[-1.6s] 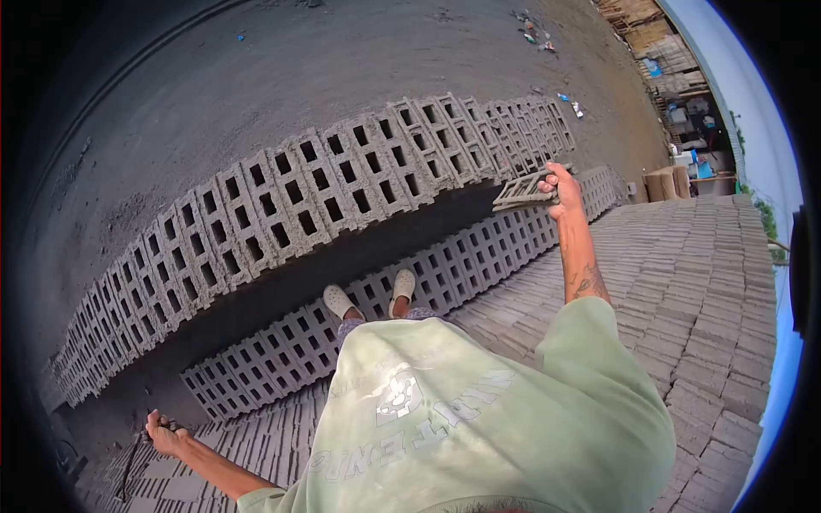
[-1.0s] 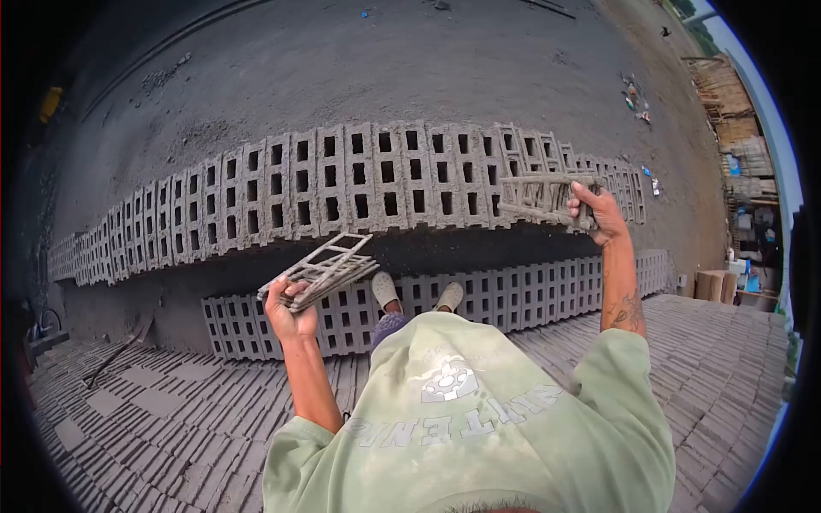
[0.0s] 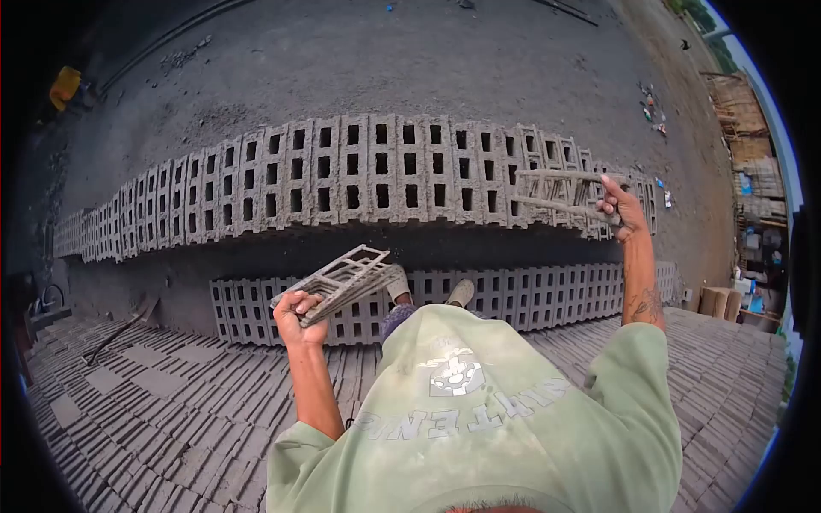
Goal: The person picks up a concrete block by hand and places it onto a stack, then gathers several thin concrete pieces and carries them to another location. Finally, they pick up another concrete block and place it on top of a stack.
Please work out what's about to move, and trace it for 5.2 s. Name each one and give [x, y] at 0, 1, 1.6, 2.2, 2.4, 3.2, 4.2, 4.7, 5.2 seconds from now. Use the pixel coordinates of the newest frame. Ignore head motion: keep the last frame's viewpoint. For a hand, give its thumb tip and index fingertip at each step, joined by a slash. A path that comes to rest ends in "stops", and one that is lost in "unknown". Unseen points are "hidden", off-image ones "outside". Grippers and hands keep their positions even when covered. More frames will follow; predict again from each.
stack of thin ladder-shaped concrete frames: [564, 195] [577, 225] [464, 206] [470, 283] [397, 304] [150, 371] [79, 356] [77, 307] [67, 290]
bundle of thin ladder-shaped concrete frames: [337, 283] [316, 293] [428, 223] [381, 299] [352, 319] hidden hidden hidden hidden
left hand: [299, 293]/[291, 298] [264, 293]/[259, 304] [447, 297]/[438, 297] [387, 287]/[386, 289] [347, 310]/[349, 309] [137, 392]/[132, 386] [100, 355]/[101, 337] [95, 318]/[97, 311] [81, 301]/[82, 299]
right hand: [604, 180]/[608, 190] [613, 212]/[611, 220] [473, 224]/[481, 218] [469, 269]/[464, 268] [393, 296]/[380, 297] [138, 358]/[141, 359] [48, 369]/[64, 372] [55, 309]/[60, 309] [51, 283]/[53, 283]

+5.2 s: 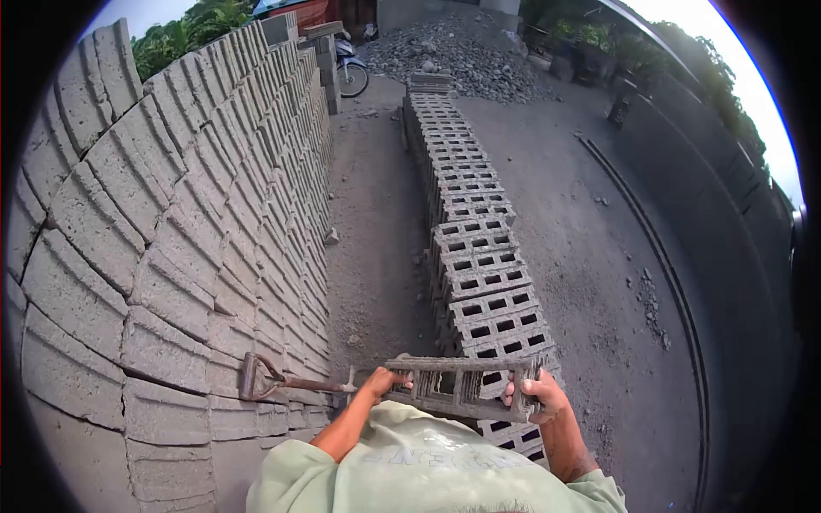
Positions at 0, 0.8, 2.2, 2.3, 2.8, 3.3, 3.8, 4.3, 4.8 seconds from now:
stack of thin ladder-shaped concrete frames: [459, 386] [396, 142] [365, 54] [366, 51] [387, 43] [407, 38] [419, 42] [424, 49] [430, 68]
left hand: [406, 379]/[409, 373] [358, 145]/[352, 153] [348, 55]/[345, 57] [351, 51]/[348, 53] [373, 41]/[371, 43] [401, 35]/[399, 37] [423, 40]/[423, 41] [434, 47]/[436, 48] [446, 66]/[447, 68]
right hand: [525, 384]/[512, 374] [436, 129]/[439, 140] [384, 52]/[386, 54] [384, 50]/[386, 51] [400, 42]/[403, 45] [414, 38]/[417, 41] [414, 43]/[414, 45] [412, 49]/[411, 51] [414, 67]/[412, 69]

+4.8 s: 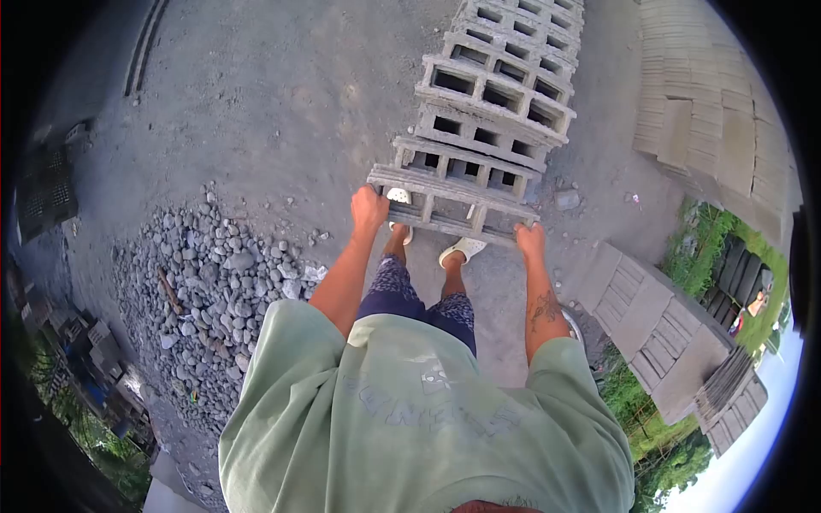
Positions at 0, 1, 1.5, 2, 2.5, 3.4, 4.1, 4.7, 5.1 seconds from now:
stack of thin ladder-shaped concrete frames: [452, 208] [465, 173] [477, 174] [477, 174] [477, 174] [477, 174] hidden hidden hidden
left hand: [378, 197]/[374, 194] [404, 151]/[408, 143] [415, 154]/[418, 129] [510, 227]/[505, 209] [775, 342]/[783, 335] [638, 37]/[628, 34] unknown
right hand: [517, 225]/[522, 223] [515, 188]/[526, 192] [528, 191]/[545, 194] [584, 311]/[576, 312] [718, 276]/[705, 247] [706, 167]/[702, 165] unknown

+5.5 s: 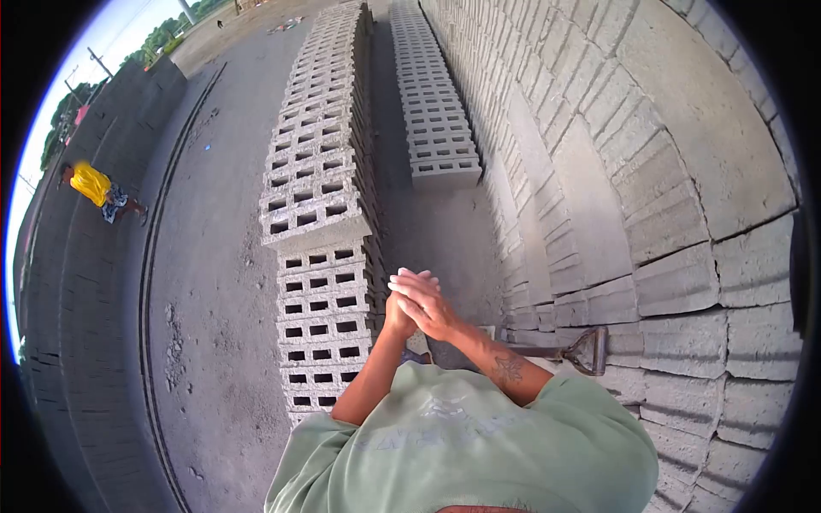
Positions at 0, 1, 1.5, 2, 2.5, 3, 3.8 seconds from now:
left hand: [400, 280]/[425, 274] [405, 27]/[411, 33] outside outside outside outside outside
right hand: [406, 302]/[398, 286] [441, 21]/[439, 24] [461, 39]/[462, 41] [449, 15]/[449, 19] outside outside outside

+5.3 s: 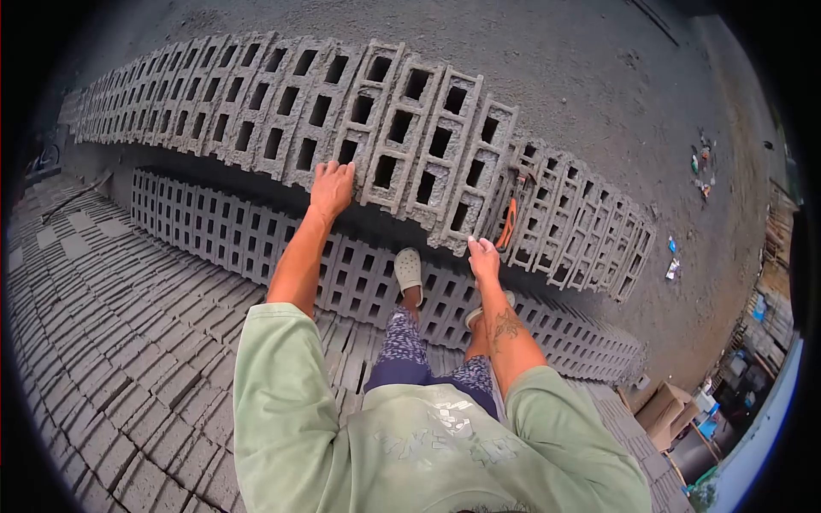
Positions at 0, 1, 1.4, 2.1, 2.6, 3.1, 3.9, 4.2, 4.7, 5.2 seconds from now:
orange-handled hammer: [512, 212] [512, 212] [512, 212] [512, 212] [512, 212] [514, 198] [443, 140] stops
bundle of thin ladder-shaped concrete frames: [477, 173] [501, 179] [582, 281] [582, 367] [594, 346] [568, 316] [550, 332] [552, 342] [587, 340] [620, 348]
bundle of thin ladder-shaped concrete frames: [366, 105] [383, 127] [411, 132] [568, 301] hidden hidden hidden hidden hidden hidden
bundle of thin ladder-shaped concrete frames: hidden hidden hidden [491, 181] [491, 181] [491, 181] [491, 181] [509, 196] [597, 252] [640, 334]
left hand: [345, 178]/[349, 167] [382, 199]/[386, 194] [426, 210]/[432, 202] [603, 343]/[585, 336] [591, 357]/[591, 341] [524, 224]/[510, 215] [475, 240]/[475, 234] [502, 256]/[501, 251] [622, 256]/[621, 248] [615, 372]/[614, 368]
right hand: [469, 239]/[479, 240] [512, 236]/[504, 240] [642, 319]/[620, 340] [603, 383]/[588, 366] [600, 359]/[592, 350] [573, 341]/[569, 340] [552, 345]/[551, 346] [553, 351]/[550, 352] [582, 368]/[581, 360] [622, 380]/[610, 364]

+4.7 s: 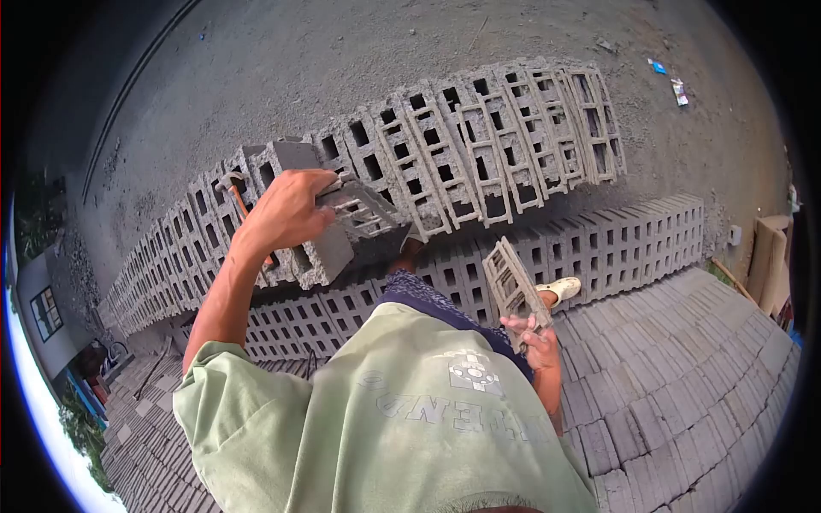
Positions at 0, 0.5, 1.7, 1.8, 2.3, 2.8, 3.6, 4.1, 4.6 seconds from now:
bundle of thin ladder-shaped concrete frames: [516, 290] [555, 287] [513, 312] [519, 308] [541, 309] [558, 315] [672, 339] [662, 359] [687, 338]
bundle of thin ladder-shaped concrete frames: [359, 209] [530, 262] hidden hidden hidden hidden hidden hidden hidden
bundle of thin ladder-shaped concrete frames: [410, 173] [410, 173] [424, 167] [450, 173] [489, 166] [495, 158] [527, 290] [510, 350] [221, 469]
left hand: [332, 209]/[329, 198] [520, 345]/[520, 338] [482, 229]/[477, 219] [498, 231]/[495, 220] [538, 212]/[533, 206] [535, 211]/[526, 202] [567, 273]/[574, 302] [486, 416]/[489, 410] [198, 480]/[209, 479]
right hand: [523, 333]/[528, 318] [572, 341]/[549, 316] [510, 346]/[514, 334] [513, 345]/[517, 335] [533, 341]/[539, 333] [553, 344]/[556, 335] [658, 361]/[659, 345] [676, 365]/[667, 359] [725, 321]/[717, 328]

